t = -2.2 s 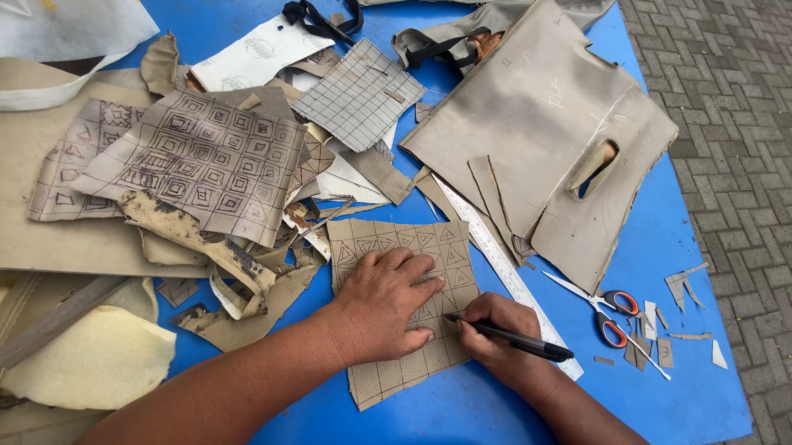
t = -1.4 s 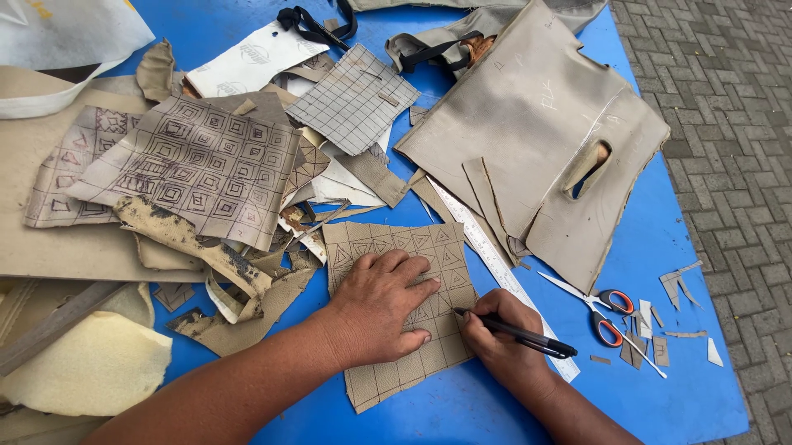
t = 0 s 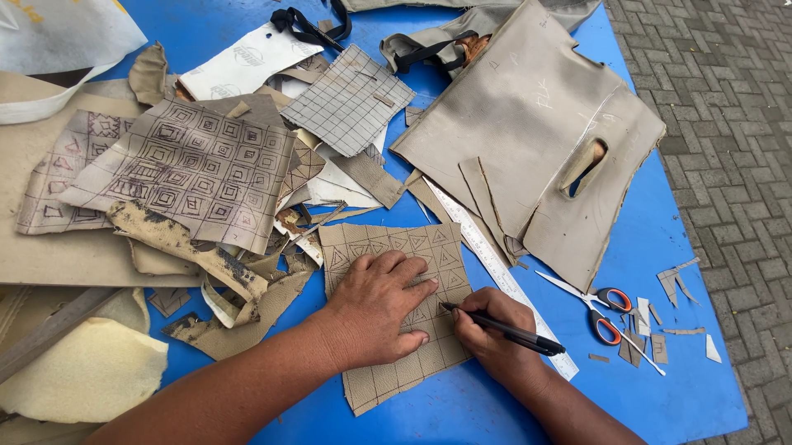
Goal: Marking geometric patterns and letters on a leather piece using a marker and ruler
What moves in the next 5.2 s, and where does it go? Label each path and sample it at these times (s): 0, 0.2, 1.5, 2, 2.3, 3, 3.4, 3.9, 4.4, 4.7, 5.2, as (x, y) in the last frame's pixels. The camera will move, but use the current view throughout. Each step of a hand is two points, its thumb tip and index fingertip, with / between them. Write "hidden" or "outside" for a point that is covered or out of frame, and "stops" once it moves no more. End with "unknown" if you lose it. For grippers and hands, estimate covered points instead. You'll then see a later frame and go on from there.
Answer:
tan leather square with triangle grid: (398, 314) (399, 313) (409, 310) (412, 309) (408, 301) (398, 307) (399, 308) (399, 306) (398, 307) (404, 309) (402, 313)
black marker pen: (504, 329) (509, 331) (531, 305) (530, 310) (554, 303) (519, 321) stops
left hand: (423, 340)/(435, 285) (423, 340)/(434, 285) (373, 239)/(381, 231) (380, 248)/(386, 205) (430, 404)/(436, 346) (432, 419)/(444, 348) (432, 419)/(445, 347) (430, 419)/(445, 348) (432, 421)/(447, 347) (430, 417)/(447, 349) (456, 372)/(453, 290)
right hand: (459, 312)/(464, 313) (464, 317)/(470, 319) (478, 293)/(490, 268) (481, 291)/(496, 271) (501, 294)/(497, 288) (473, 307)/(474, 296) (472, 309)/(472, 306) (477, 304)/(479, 301) (473, 303)/(473, 300) (479, 308)/(483, 311) (476, 305)/(481, 307)

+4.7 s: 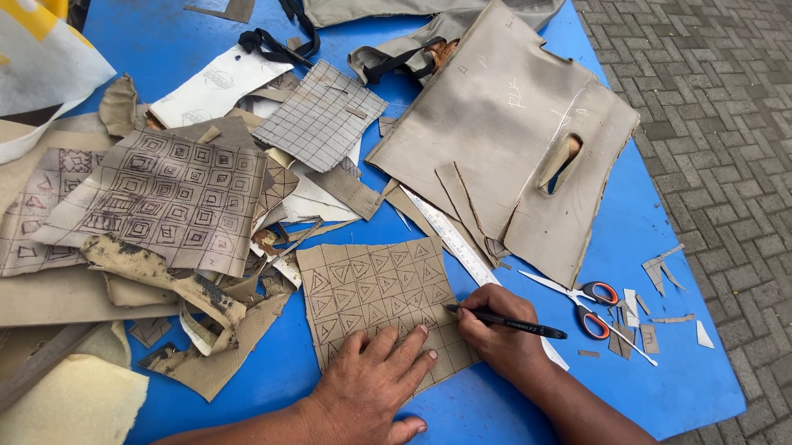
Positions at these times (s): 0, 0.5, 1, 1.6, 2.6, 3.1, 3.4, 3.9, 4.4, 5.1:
black marker pen: (505, 321) (503, 319) (518, 325) (502, 326) (506, 338) (508, 337) (508, 336) (518, 328) (512, 327) (507, 326)
left hand: (419, 425)/(431, 355) (443, 377)/(435, 296) (437, 368)/(431, 289) stops

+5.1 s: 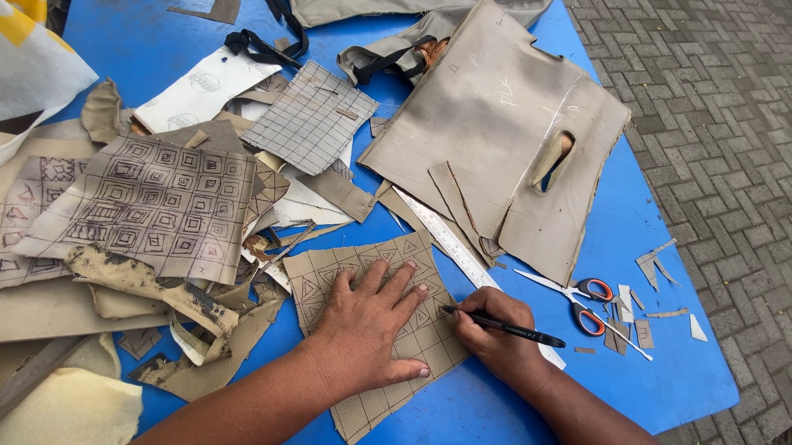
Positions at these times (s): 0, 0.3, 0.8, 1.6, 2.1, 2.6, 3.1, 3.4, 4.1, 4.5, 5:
tan leather square with triangle grid: (380, 325) (379, 326) (381, 325) (397, 323) (411, 328) (404, 328) (405, 336) (417, 332) (412, 359) stops
black marker pen: (502, 326) (507, 327) (519, 320) (495, 302) (499, 290) (509, 289) (514, 294) (538, 300) (512, 349) (456, 414) (452, 411)
left hand: (429, 372)/(423, 287) (429, 372)/(423, 286) (431, 370)/(423, 286) (359, 369)/(340, 300) (361, 337)/(319, 293) (348, 337)/(355, 308) (352, 339)/(359, 314) (348, 347)/(352, 322) (340, 366)/(315, 292) (339, 371)/(328, 302) outside/(370, 407)
right hand: (459, 313)/(461, 315) (462, 317)/(468, 321) (474, 295)/(472, 284) (456, 288)/(460, 269) (456, 283)/(461, 264) (460, 286)/(464, 263) (460, 290)/(470, 265) (480, 286)/(493, 269) (449, 343)/(459, 314) (420, 441)/(407, 392) (417, 438)/(405, 389)

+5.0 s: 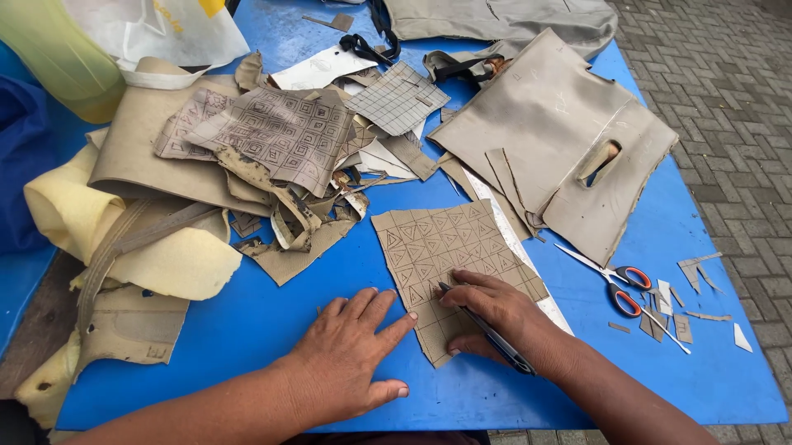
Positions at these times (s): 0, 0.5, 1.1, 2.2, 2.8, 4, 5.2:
black marker pen: (486, 329) (516, 301) (503, 305) (481, 326) (482, 335) (482, 321) (478, 339)
left hand: (406, 392)/(412, 318) (416, 397)/(433, 320) (408, 411)/(428, 338) (405, 412)/(425, 336) stops
right hand: (450, 350)/(447, 302) (463, 306)/(457, 297) (453, 307)/(458, 306) (432, 316)/(441, 314) (434, 328)/(441, 324) (435, 314)/(440, 310) (427, 328)/(434, 329)

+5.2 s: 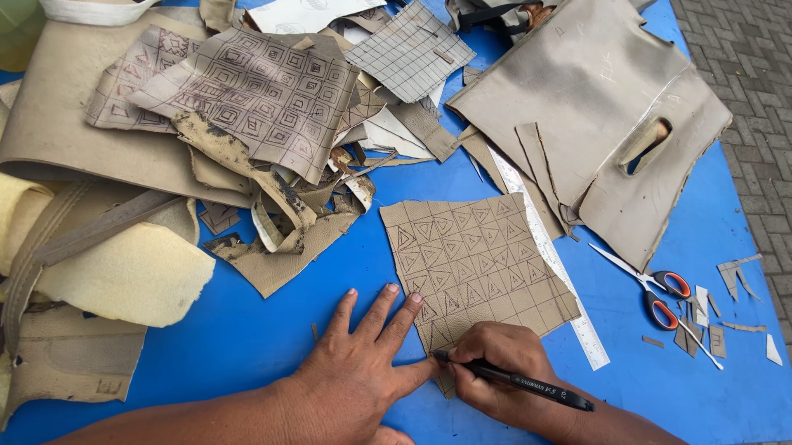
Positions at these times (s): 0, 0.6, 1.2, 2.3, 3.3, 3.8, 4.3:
black marker pen: (515, 381) (535, 367) (517, 364) (517, 364) (523, 373) (561, 345) (536, 281)
left hand: outside/(438, 361) outside/(442, 360) outside/(441, 359) outside/(440, 359) outside/(441, 360) (431, 432)/(451, 332) (377, 253)/(378, 215)
right hand: (450, 362)/(459, 364) (470, 352)/(483, 354) (456, 345)/(466, 344) (457, 346)/(468, 347) (459, 351)/(469, 353) (501, 308)/(498, 300) (497, 281)/(521, 233)

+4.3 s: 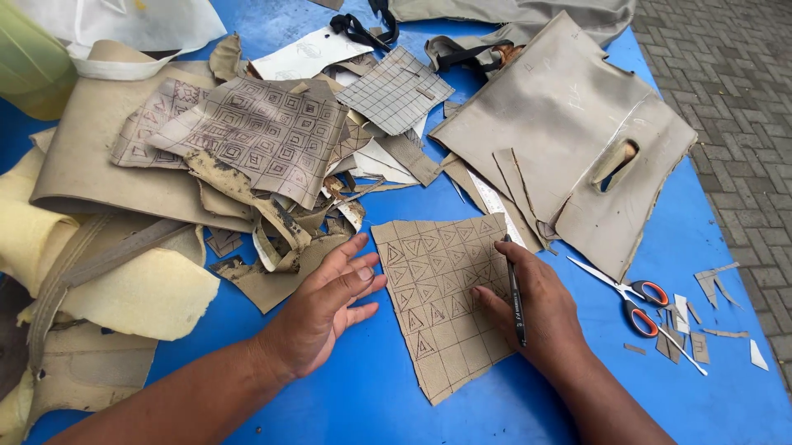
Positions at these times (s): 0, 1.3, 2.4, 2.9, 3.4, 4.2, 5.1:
tan leather square with triangle grid: (453, 300) (464, 292) (474, 287) (446, 286) stops
black marker pen: (515, 292) (593, 309) (617, 315) (505, 335) (500, 324) (489, 331) (492, 340)
left hand: (364, 268)/(367, 235) (376, 271)/(383, 262) (386, 279)/(387, 247) (403, 367)/(407, 337) (421, 443)/(408, 367) (420, 429)/(407, 363) (415, 437)/(411, 361)
right hand: (479, 293)/(499, 248) (529, 260)/(556, 253) (559, 273)/(594, 269) (461, 308)/(461, 298) (446, 321)/(447, 313) (439, 319)/(445, 315) (438, 327)/(445, 328)

